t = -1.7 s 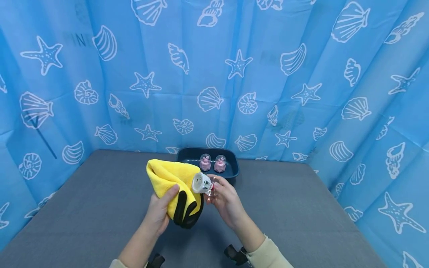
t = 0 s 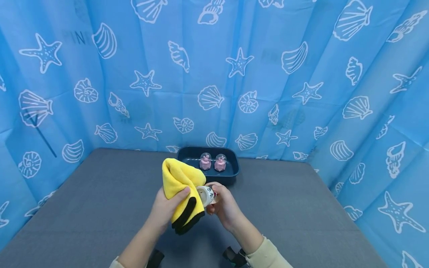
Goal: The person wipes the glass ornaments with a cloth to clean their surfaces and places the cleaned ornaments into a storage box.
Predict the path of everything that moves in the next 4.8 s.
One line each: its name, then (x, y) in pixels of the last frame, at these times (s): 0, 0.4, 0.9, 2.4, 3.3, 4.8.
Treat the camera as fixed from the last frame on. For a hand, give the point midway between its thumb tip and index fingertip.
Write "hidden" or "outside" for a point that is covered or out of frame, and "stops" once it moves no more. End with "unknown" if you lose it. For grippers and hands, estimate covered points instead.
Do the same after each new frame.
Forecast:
yellow cloth with black trim: (183, 192) (189, 195) (186, 195) (188, 200) (187, 200) (197, 171)
glass snow globe with white base: (208, 196) (209, 195) (208, 191) (205, 189) (203, 185) (210, 157)
left hand: (191, 185) (198, 188) (194, 187) (191, 186) (191, 189) (192, 159)
right hand: (212, 187) (211, 187) (212, 184) (212, 179) (210, 178) (217, 154)

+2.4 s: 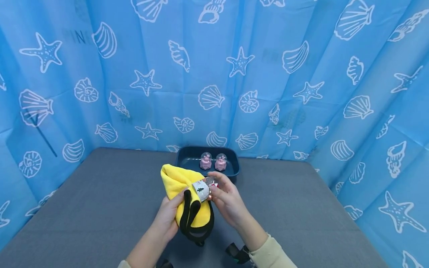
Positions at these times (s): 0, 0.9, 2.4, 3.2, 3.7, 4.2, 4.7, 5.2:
yellow cloth with black trim: (188, 199) (187, 200) (197, 171) (178, 177) (166, 180) (153, 191) (149, 194) (144, 194)
glass snow globe with white base: (205, 188) (203, 185) (210, 156) (202, 157) (205, 156) (197, 157) (192, 163) (189, 163)
left hand: (191, 186) (192, 189) (193, 159) unknown
right hand: (213, 179) (211, 178) (218, 154) (211, 149) (210, 146) (198, 151) (193, 158) (191, 160)

